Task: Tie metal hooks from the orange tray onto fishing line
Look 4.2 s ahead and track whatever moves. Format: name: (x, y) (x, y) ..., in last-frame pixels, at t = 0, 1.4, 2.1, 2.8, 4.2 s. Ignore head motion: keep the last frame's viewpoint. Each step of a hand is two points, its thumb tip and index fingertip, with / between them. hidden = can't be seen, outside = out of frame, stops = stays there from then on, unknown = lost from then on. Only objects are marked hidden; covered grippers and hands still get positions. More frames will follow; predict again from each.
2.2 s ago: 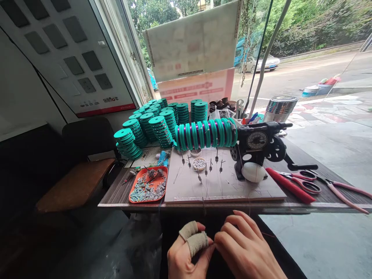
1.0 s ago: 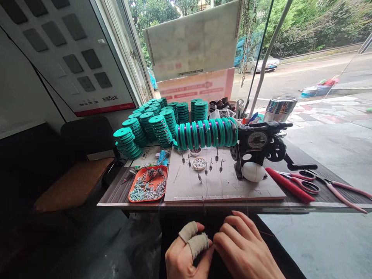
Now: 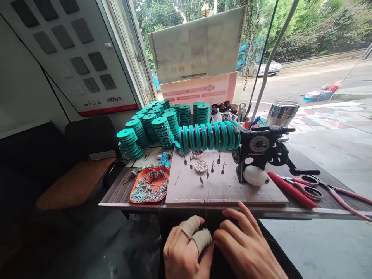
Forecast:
thin fishing line: (206, 212) (204, 201) (204, 201) (207, 195) (204, 197)
left hand: (205, 238)/(210, 237) (210, 241)/(216, 228) (225, 243)/(220, 257) (222, 235)/(224, 243) (195, 211)/(198, 214)
right hand: (225, 237)/(217, 243) (222, 222)/(211, 221) (213, 231)/(217, 231) (224, 210)/(218, 213) (210, 203)/(209, 216)

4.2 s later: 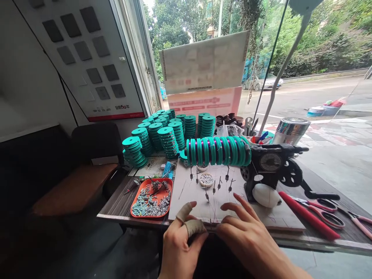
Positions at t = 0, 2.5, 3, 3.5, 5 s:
thin fishing line: (213, 217) (217, 246) (216, 243) (216, 239) (210, 230)
right hand: (220, 224)/(219, 240) outside outside outside (213, 237)/(212, 241)

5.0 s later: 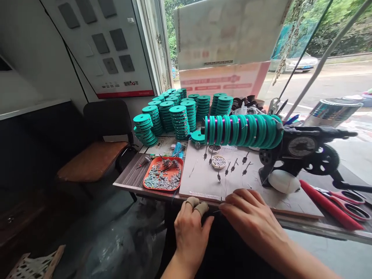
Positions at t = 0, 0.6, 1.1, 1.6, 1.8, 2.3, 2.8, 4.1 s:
thin fishing line: (219, 205) (206, 202) hidden hidden hidden hidden (199, 197) (206, 196)
small metal hook: hidden hidden hidden hidden hidden (182, 186) (192, 195) (203, 197)
left hand: (207, 216)/(209, 207) (203, 210)/(205, 213) (170, 176)/(171, 175) (169, 177)/(172, 177) (173, 179)/(175, 180) (185, 185)/(184, 189) (195, 197)/(187, 190) (200, 201)/(199, 189)
right hand: (225, 210)/(221, 213) (212, 210)/(210, 220) (213, 197)/(207, 203) (211, 197)/(206, 201) (207, 198)/(204, 203) (207, 197)/(203, 202) (208, 200)/(206, 208) (213, 199)/(208, 204)

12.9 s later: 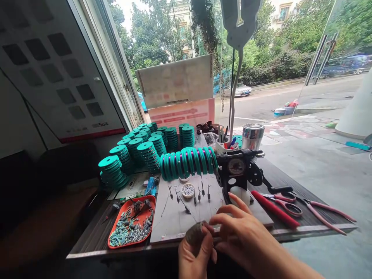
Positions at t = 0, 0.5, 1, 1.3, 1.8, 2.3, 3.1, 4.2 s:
thin fishing line: (203, 219) (200, 220) (202, 221) (203, 220) (203, 221) (203, 224) (205, 230) (214, 235)
left hand: (210, 232)/(211, 230) (209, 234)/(210, 233) (212, 236)/(211, 238) (208, 235)/(199, 218) (211, 236)/(217, 249) (216, 242)/(220, 257) (211, 247)/(211, 244) (222, 260)/(227, 262)
right hand: (217, 238)/(211, 233) (217, 232)/(221, 247) (208, 233)/(218, 248) (209, 235)/(217, 246) (214, 240)/(221, 253) (214, 238)/(221, 252) (224, 239)/(218, 237) (216, 252)/(219, 254)

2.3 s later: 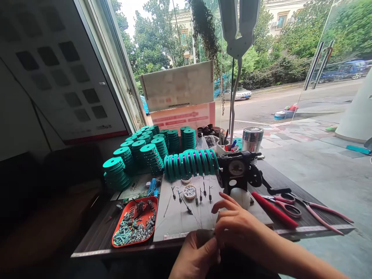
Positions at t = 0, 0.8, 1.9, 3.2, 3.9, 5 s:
thin fishing line: (206, 222) (208, 228) (216, 233) (195, 237) (211, 233) (220, 226)
left hand: (218, 238)/(221, 254) (214, 244)/(213, 242) (224, 256)/(229, 258) (189, 239)/(188, 244) (214, 241)/(211, 241) (220, 244)/(218, 238)
right hand: (216, 236)/(223, 248) (225, 236)/(220, 234) (219, 247)/(221, 251) (218, 259)/(211, 239) unknown

